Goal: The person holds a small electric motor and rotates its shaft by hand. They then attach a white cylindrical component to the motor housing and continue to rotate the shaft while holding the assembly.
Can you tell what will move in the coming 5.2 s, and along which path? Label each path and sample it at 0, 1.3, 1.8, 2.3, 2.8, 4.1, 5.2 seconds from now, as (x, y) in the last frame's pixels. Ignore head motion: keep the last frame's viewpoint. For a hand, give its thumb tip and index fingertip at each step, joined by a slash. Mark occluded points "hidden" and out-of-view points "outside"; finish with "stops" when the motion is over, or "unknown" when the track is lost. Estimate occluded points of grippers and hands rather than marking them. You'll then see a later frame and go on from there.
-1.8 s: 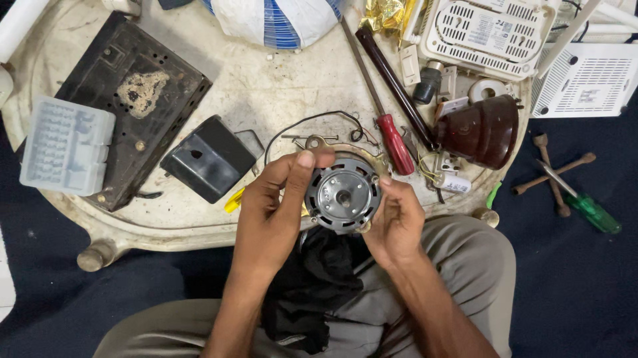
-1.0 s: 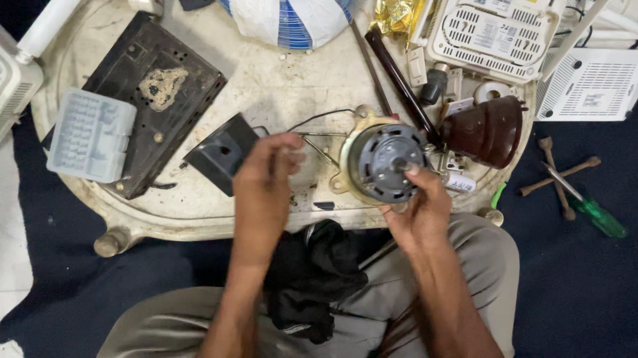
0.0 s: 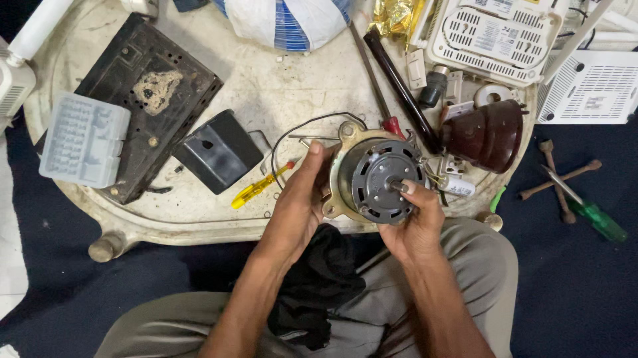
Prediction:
small electric motor: (379, 179) (380, 162) (380, 161) (378, 159) (390, 156) (337, 162) (319, 161)
left hand: (312, 149)/(351, 149) (365, 195)/(366, 179) (359, 196)/(366, 174) (357, 182)/(366, 158) (311, 167)/(312, 148) (315, 150)/(317, 156) (293, 143)/(310, 143)
right hand: (406, 186)/(384, 177) (402, 168)/(384, 159) (403, 168)/(385, 156) (401, 164)/(378, 153) (420, 163)/(390, 149) (398, 181)/(385, 165) (375, 197)/(400, 176)

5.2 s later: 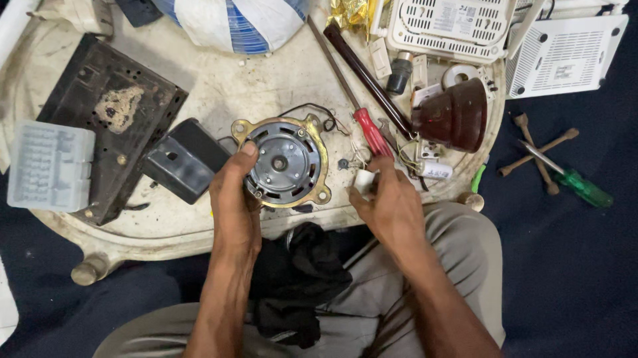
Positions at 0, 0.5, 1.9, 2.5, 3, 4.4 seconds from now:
small electric motor: (281, 162) (280, 163) (303, 172) stops
white cylindrical capacitor with wires: (365, 181) (372, 168) (384, 179) (374, 183) (375, 190) (365, 172)
left hand: (248, 147)/(272, 144) (245, 151)/(269, 144) (276, 156)/(284, 150) (275, 156)/(283, 150) (273, 155)/(283, 150) (272, 154)/(276, 152)
right hand: (351, 192)/(374, 168) (369, 179)/(377, 144) (378, 170)/(358, 122) (376, 151)/(353, 156) (380, 162)/(354, 164) (366, 154)/(340, 152)

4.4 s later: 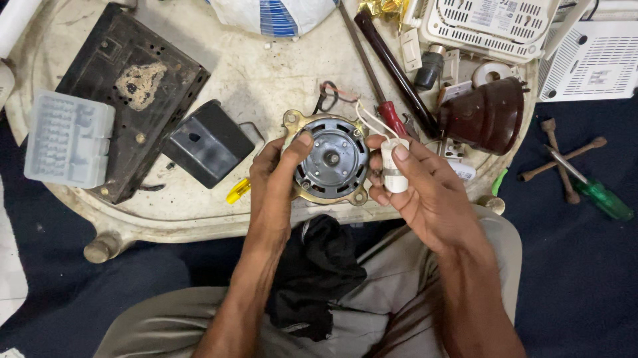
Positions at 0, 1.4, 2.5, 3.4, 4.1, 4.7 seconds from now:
white cylindrical capacitor with wires: (395, 165) (382, 180) (390, 173) (392, 162) (385, 167) (389, 161)
left hand: (300, 141)/(298, 139) (300, 144)/(302, 143) (297, 142)/(298, 137) (304, 149)/(292, 139) (309, 148)/(288, 136) (312, 147)/(292, 134)
right hand: (399, 147)/(369, 143) (376, 177)/(388, 166) (391, 171)/(382, 160) (374, 188)/(383, 158) (386, 180)/(388, 154) (379, 180)/(389, 157)

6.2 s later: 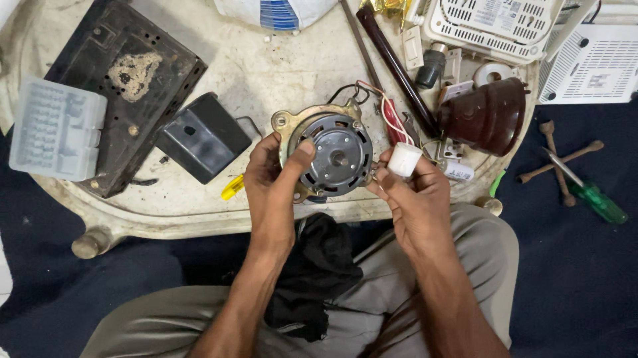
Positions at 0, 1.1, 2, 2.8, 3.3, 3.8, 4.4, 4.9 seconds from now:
small electric motor: (330, 153) (355, 158) (384, 147) (404, 154) (403, 152) (387, 155) (427, 177) (429, 190)
white cylindrical capacitor with wires: (404, 160) (411, 134) hidden hidden hidden hidden hidden hidden
long thin metal bolt: hidden hidden hidden hidden hidden (296, 163) (355, 187) (361, 195)
small yellow screwdriver: (233, 187) (233, 187) (233, 187) (241, 174) (226, 179) stops
left hand: (306, 147)/(297, 133) (347, 157)/(318, 134) (295, 148)/(310, 123) (321, 163)/(322, 153) (322, 156)/(323, 139) (317, 154)/(311, 134) (344, 191)/(337, 165) (340, 193)/(324, 162)
right hand: (383, 171)/(386, 155) (399, 133)/(386, 128) (413, 128)/(402, 116) (435, 128)/(423, 122) (426, 130)/(405, 121) (414, 129)/(399, 124) (445, 138)/(411, 140) (448, 141)/(394, 156)

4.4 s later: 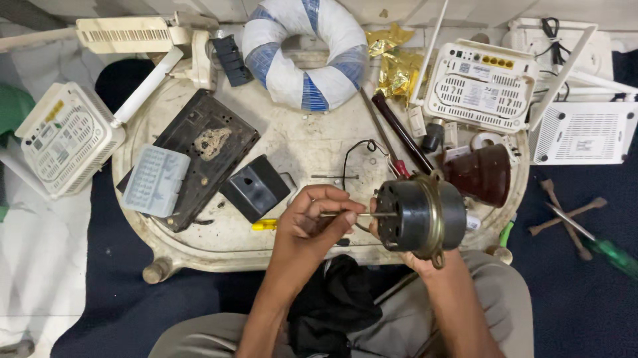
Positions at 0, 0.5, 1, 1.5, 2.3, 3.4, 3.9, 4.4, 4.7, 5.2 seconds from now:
small electric motor: (421, 216) (418, 221) (414, 219) (403, 217) (380, 215) (376, 209) (362, 208) (355, 227) stops
white cylindrical capacitor with wires: hidden hidden hidden hidden (409, 181) (415, 182) (410, 184) (411, 176) (378, 182) (376, 183)
long thin metal bolt: (357, 214) (357, 212) (350, 204) (342, 203) (333, 194) hidden hidden hidden hidden hidden
left hand: (349, 217)/(344, 198) (344, 212)/(331, 188) (334, 207)/(316, 183) (330, 210)/(316, 186) (314, 195)/(312, 189) (356, 218)/(342, 186) (355, 214)/(334, 188) (342, 217)/(338, 196) (350, 219)/(341, 196) (350, 222)/(339, 198)
right hand: (431, 186)/(404, 187) (429, 185)/(387, 194) (430, 186)/(379, 192) (414, 186)/(382, 193) (412, 190)/(395, 186) (412, 188)/(400, 188) (401, 191)/(394, 181) (397, 186)/(395, 161) (366, 198)/(361, 175) (367, 198)/(359, 179)

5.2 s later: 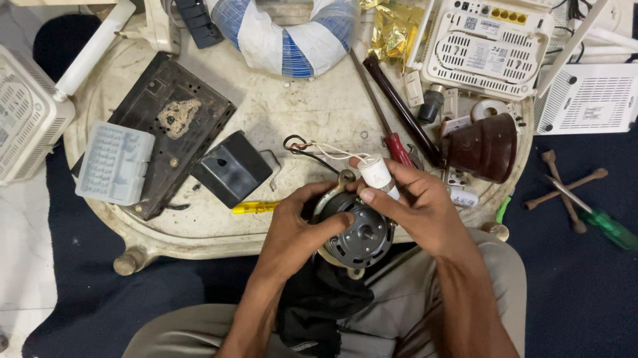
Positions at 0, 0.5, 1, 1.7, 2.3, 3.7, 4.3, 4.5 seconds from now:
small electric motor: (354, 229) (349, 225) (344, 223) (336, 214) (332, 212) (351, 223) (353, 216) (361, 211)
white cylindrical capacitor with wires: (377, 175) (372, 178) (376, 180) (379, 184) (377, 186) (372, 177) (363, 161) (377, 156)
left hand: (347, 220)/(333, 189) (343, 220)/(327, 186) (343, 220)/(325, 184) (346, 222)/(315, 178) (347, 223)/(313, 174) (344, 220)/(338, 180) (342, 202)/(337, 175) (348, 196)/(344, 179)
right hand: (367, 194)/(357, 169) (362, 200)/(354, 163) (367, 198)/(361, 162) (367, 203)/(362, 160) (368, 204)/(370, 160) (369, 206)/(369, 172) (365, 206)/(361, 170) (378, 200)/(371, 168)

